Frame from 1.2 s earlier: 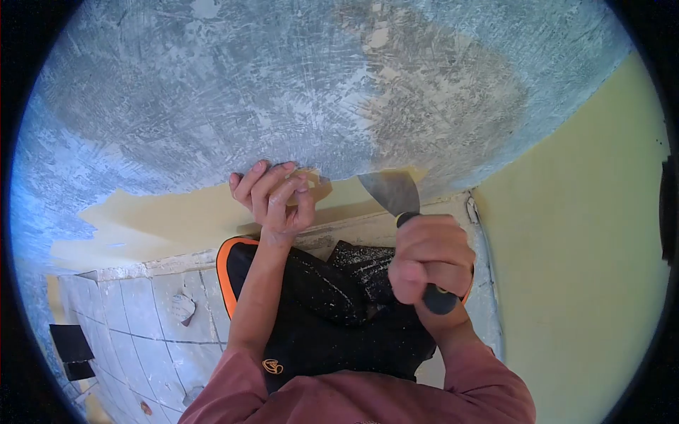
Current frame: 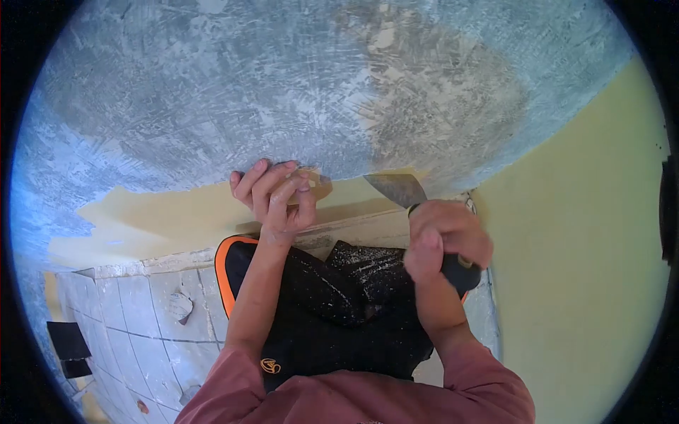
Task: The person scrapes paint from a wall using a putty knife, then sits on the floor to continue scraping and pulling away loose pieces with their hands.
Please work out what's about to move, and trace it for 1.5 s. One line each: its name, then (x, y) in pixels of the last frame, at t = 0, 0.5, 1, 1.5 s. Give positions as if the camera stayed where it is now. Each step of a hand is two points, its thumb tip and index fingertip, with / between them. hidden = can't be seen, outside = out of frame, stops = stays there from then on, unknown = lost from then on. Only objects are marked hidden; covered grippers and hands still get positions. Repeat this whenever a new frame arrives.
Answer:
putty knife with black and yellow handle: (422, 214) (434, 214) (472, 248) (467, 223)
right hand: (416, 254)/(439, 260) (426, 241)/(431, 250) (464, 306)/(476, 300) (465, 261)/(480, 265)

